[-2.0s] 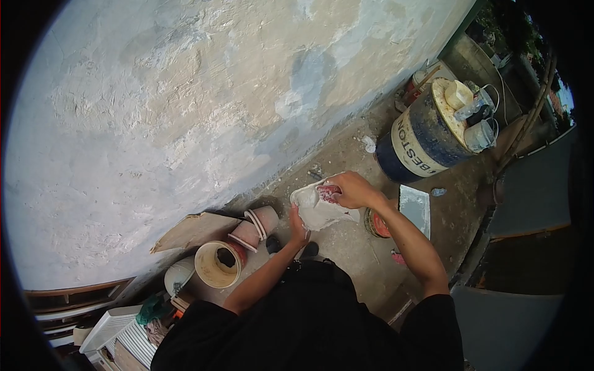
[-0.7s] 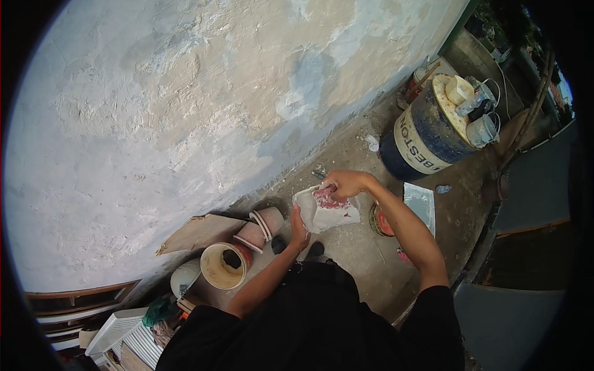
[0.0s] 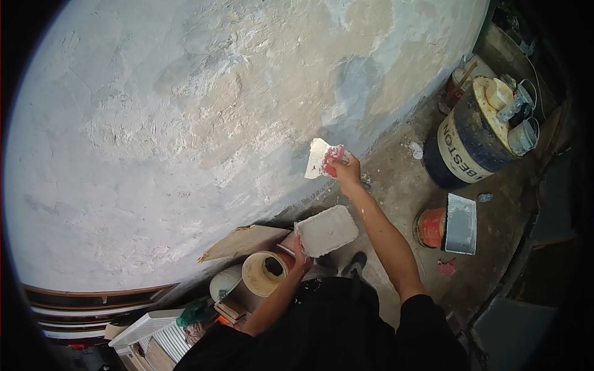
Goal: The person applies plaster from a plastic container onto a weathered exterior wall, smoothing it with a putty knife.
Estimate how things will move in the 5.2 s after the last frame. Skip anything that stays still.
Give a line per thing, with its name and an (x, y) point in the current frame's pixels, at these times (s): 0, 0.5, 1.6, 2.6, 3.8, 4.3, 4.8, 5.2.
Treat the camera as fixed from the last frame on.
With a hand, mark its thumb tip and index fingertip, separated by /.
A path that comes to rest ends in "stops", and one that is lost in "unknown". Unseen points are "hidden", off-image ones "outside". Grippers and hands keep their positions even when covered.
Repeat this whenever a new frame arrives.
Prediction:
white rectangular plastic plaster container: (327, 231) (299, 229) (298, 228) (328, 221) (347, 221) (353, 218) stops
red plaster-covered putty knife: (324, 159) (260, 147) (265, 133) (331, 204) (352, 205) (377, 215) (359, 221) (354, 224)
left hand: (297, 234)/(310, 227) (267, 234)/(281, 227) (268, 232)/(282, 227) (302, 217)/(316, 212) (317, 219)/(332, 210) (323, 220)/(334, 212) stops
right hand: (330, 160)/(333, 152) (253, 154)/(260, 148) (258, 145)/(260, 145) (341, 210)/(331, 203) (366, 209)/(359, 204) (384, 211)/(383, 208) (366, 217)/(366, 211) (360, 222)/(356, 216)

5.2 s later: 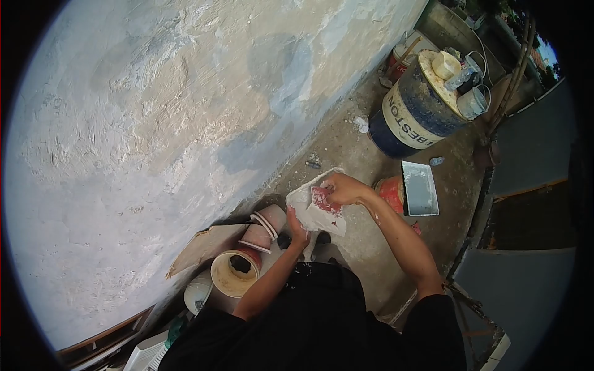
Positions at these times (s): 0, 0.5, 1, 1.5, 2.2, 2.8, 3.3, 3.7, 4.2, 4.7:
white rectangular plastic plaster container: (317, 198) (318, 197) (319, 197) (281, 210) (254, 216) (254, 219) (259, 218) (256, 221) (257, 215) (286, 205)
red plaster-covered putty knife: (323, 206) (329, 207) (329, 205) (292, 167) (222, 148) (255, 137) (203, 123) (257, 146) (212, 139) (292, 197)
left hand: (288, 208)/(297, 200) (290, 207)/(298, 198) (291, 209)/(299, 199) (252, 218)/(263, 207) (224, 228)/(235, 219) (227, 227)/(239, 218) (230, 230)/(243, 221) (226, 229)/(239, 220) (227, 228)/(241, 216) (257, 214)/(273, 201)
right hand: (329, 203)/(323, 197) (332, 206)/(326, 200) (332, 202)/(326, 194) (299, 166)/(299, 159) (221, 164)/(227, 161) (250, 143)/(252, 139) (196, 141)/(202, 134) (258, 150)/(261, 146) (219, 150)/(220, 144) (308, 197)/(296, 191)

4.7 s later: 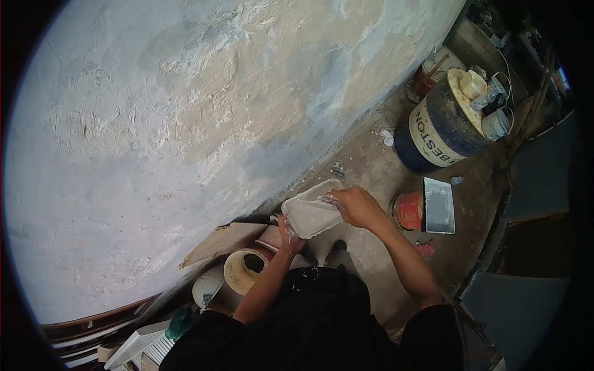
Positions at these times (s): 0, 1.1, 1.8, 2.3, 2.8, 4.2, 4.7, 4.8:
white rectangular plastic plaster container: (315, 209) (349, 212) (350, 212) (353, 210) (356, 212) (335, 204) (311, 190) (305, 190)
red plaster-covered putty knife: (326, 201) (345, 204) (348, 215) (352, 216) (351, 214) (336, 200) (316, 165) (311, 157)
left hand: (286, 214)/(302, 204) (321, 215)/(335, 206) (322, 217)/(336, 208) (324, 218)/(338, 209) (328, 216)/(341, 209) (305, 209)/(320, 200) (281, 197)/(297, 187) (275, 196)/(290, 185)
right hand: (341, 203)/(330, 195) (363, 202)/(344, 202) (362, 209)/(350, 208) (366, 211)/(352, 211) (363, 209)/(355, 210) (341, 196)/(334, 195) (322, 161)/(314, 157) (319, 151)/(312, 144)

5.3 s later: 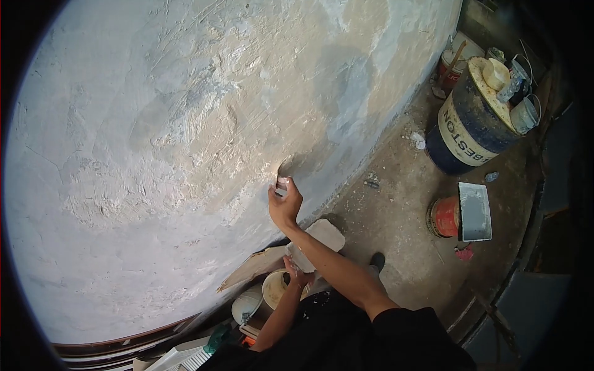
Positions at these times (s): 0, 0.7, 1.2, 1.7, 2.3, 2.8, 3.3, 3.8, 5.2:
white rectangular plastic plaster container: (316, 245) (307, 257) (312, 255) (309, 262) (310, 260) (310, 262) (318, 253) (360, 250) (391, 244)
red plaster-covered putty knife: (281, 177) (313, 174) (269, 174) (308, 171) (289, 185) (301, 169) (309, 196) (382, 245) (403, 259)
left hand: (288, 255)/(301, 247) (279, 263)/(294, 253) (283, 264)/(297, 256) (280, 272)/(293, 262) (279, 268)/(296, 259) (280, 271)/(296, 262) (289, 262)/(304, 250) (329, 259)/(344, 243) (370, 258)/(375, 237)
right hand: (272, 187)/(278, 183) (312, 178)/(314, 174) (265, 190)/(269, 185) (301, 177)/(303, 175) (293, 199)/(295, 194) (298, 173)/(299, 171) (318, 202)/(318, 196) (402, 247)/(395, 238) (412, 253)/(406, 244)

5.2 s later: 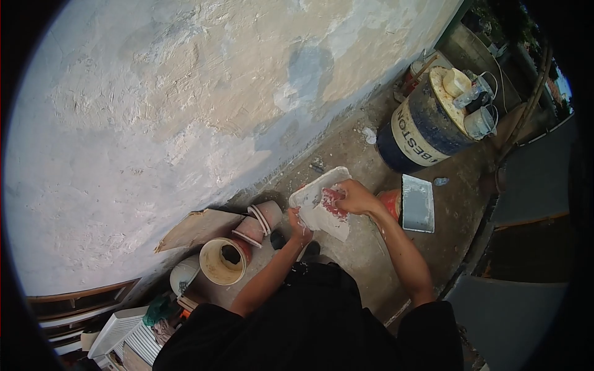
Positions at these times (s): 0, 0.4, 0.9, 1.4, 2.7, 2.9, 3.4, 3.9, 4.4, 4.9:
white rectangular plastic plaster container: (320, 198) (315, 197) (312, 194) (299, 194) (235, 219) stops
red plaster-covered putty knife: (329, 209) (321, 207) (312, 199) (302, 201) (187, 158) (222, 165) (224, 147) (189, 131) (196, 145) (222, 145)
left hand: (298, 208)/(304, 190) (291, 209)/(300, 194) (278, 200)/(300, 189) (266, 201)/(287, 191) (204, 231)/(218, 220) (210, 230)/(224, 219) stops
right hand: (338, 203)/(333, 195) (325, 202)/(321, 195) (318, 196)/(316, 187) (308, 196)/(305, 188) (187, 167)/(192, 163) (223, 169)/(228, 164) (222, 152)/(225, 147) (185, 136)/(186, 136) (198, 155)/(200, 150) (221, 150)/(224, 145)

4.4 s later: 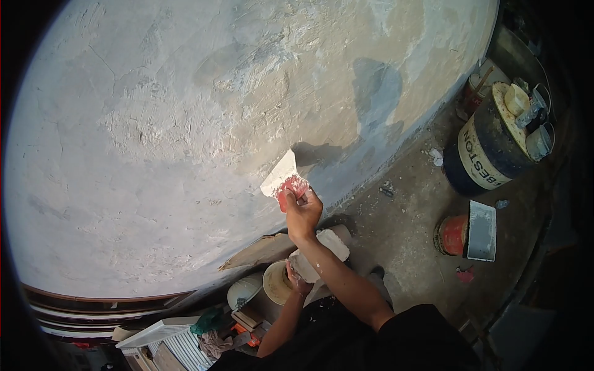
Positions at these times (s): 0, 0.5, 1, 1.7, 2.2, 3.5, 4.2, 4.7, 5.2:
red plaster-covered putty knife: (286, 181) (308, 177) (291, 170) (295, 193) (236, 186) (260, 193) (263, 145) (323, 158) (281, 168)
right hand: (289, 192)/(290, 187) (308, 183)/(310, 177) (291, 179)/(293, 173) (292, 196)/(296, 192) (232, 194)/(236, 191) (264, 202)/(270, 193) (260, 154)/(263, 150) (324, 161)/(325, 157) (285, 184)/(288, 176)

